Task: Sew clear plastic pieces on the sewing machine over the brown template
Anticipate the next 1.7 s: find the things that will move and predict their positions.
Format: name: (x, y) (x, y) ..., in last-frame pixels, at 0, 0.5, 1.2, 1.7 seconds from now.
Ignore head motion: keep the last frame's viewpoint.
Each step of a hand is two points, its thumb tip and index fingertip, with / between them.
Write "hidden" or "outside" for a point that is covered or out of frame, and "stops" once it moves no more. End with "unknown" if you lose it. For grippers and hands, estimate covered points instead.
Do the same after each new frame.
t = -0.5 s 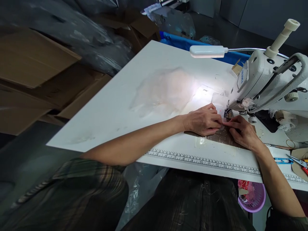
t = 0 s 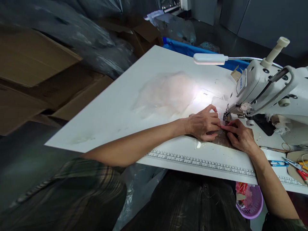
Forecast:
left hand: (217, 134)/(216, 134) (215, 134)/(216, 132) (216, 133)/(217, 128) (219, 131)/(219, 123)

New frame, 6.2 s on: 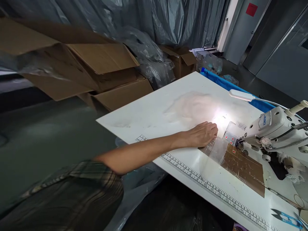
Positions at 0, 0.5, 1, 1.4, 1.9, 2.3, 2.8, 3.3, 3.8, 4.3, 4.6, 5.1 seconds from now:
sheer clear plastic piece: (218, 148) (220, 150) (217, 169) (217, 152) (220, 164) (221, 156) (218, 150) (142, 115) (144, 116) (145, 118) stops
sheer clear plastic piece: hidden hidden hidden hidden hidden hidden hidden hidden hidden (201, 112) (220, 152) (223, 157)
left hand: (215, 135)/(212, 138) (222, 147)/(221, 148) (239, 160)/(235, 156) (229, 135)/(227, 132) (225, 160)/(245, 154) (232, 148)/(235, 145) (217, 137)/(215, 135) (161, 107)/(157, 107) (197, 120)/(196, 114) (204, 108)/(200, 111) (217, 169)/(212, 171) (220, 146)/(221, 146)

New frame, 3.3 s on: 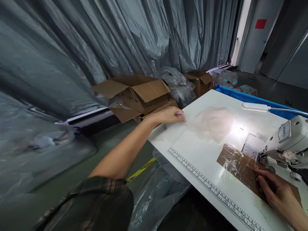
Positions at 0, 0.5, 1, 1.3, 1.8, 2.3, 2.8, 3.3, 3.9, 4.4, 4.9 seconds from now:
sheer clear plastic piece: hidden hidden (218, 124) (238, 165) (244, 171) (249, 193) (243, 174) (175, 125) hidden hidden hidden
left hand: (186, 123)/(183, 123) (215, 132)/(214, 126) (220, 121)/(217, 124) (238, 184)/(233, 185) (240, 159)/(241, 159) (262, 193)/(259, 192) (251, 149)/(249, 148) (189, 106)/(188, 106) (213, 121)/(213, 118) (224, 124)/(224, 123) (229, 128)/(228, 130)
right hand: (258, 177)/(254, 174) (259, 179)/(254, 174) (259, 178)/(253, 174) (262, 175)/(255, 171) (267, 171)/(261, 170) (250, 198)/(246, 170) (259, 183)/(248, 172) (255, 190)/(245, 181) (254, 188)/(244, 179) (257, 187)/(243, 181) (257, 186)/(244, 180)

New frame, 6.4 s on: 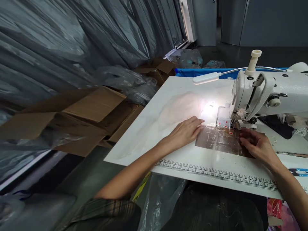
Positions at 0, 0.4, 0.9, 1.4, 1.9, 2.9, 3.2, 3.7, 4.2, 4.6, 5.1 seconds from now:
sheer clear plastic piece: (219, 139) (227, 141) (226, 144) (221, 134) (223, 132) (225, 132) stops
left hand: (203, 126)/(205, 125) (224, 140)/(228, 141) (227, 137)/(228, 140) (224, 126)/(223, 127) (224, 136)/(221, 134) (226, 144)/(228, 143) (226, 143)/(226, 143) (225, 143)/(226, 144) stops
right hand: (238, 138)/(237, 132) (241, 135)/(238, 132) (231, 143)/(229, 144) (228, 140)/(231, 145) (233, 135)/(229, 130) (237, 149)/(226, 148) (238, 140)/(228, 136) (237, 141)/(227, 135) (237, 142)/(227, 137) (241, 140)/(231, 135) (241, 141)/(230, 136)

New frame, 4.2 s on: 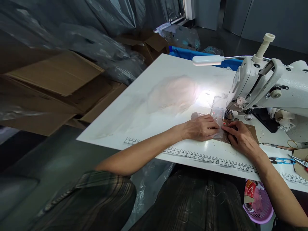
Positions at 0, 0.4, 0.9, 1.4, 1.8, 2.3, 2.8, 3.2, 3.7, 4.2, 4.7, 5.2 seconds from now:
sheer clear plastic piece: (218, 124) (219, 123) (219, 123) (218, 123) (218, 125) (218, 124) (219, 124) (220, 124) (219, 117) (220, 116) (221, 112) (220, 117)
left hand: (216, 133)/(218, 133) (217, 133)/(219, 134) (216, 132)/(218, 133) (216, 132)/(219, 133) (217, 143)/(221, 126) (216, 136)/(219, 124) (221, 132)/(221, 120) (221, 125)/(220, 119) (221, 121)/(224, 116) (221, 121)/(226, 115) (220, 122)/(221, 121) (216, 132)/(220, 132)

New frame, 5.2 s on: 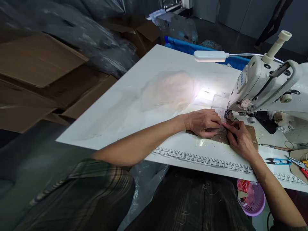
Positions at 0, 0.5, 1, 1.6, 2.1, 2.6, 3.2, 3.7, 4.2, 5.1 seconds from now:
sheer clear plastic piece: (220, 117) (220, 116) (220, 114) (220, 115) (220, 115) (220, 115) (220, 113) (220, 111) (220, 109) (220, 105)
left hand: (216, 133)/(219, 133) (217, 130)/(218, 133) (219, 125)/(216, 129) (216, 131)/(219, 133) (220, 126)/(217, 129) (219, 128)/(217, 131) (216, 131)/(217, 131) (215, 131)/(217, 128) (218, 132)/(219, 123) (220, 131)/(221, 117)
right hand: (228, 131)/(221, 124) (228, 131)/(221, 124) (229, 131)/(221, 124) (229, 131)/(222, 124) (229, 130)/(222, 124) (229, 130)/(222, 124) (229, 130)/(222, 124) (229, 129)/(222, 120) (228, 129)/(224, 120) (236, 122)/(234, 123)

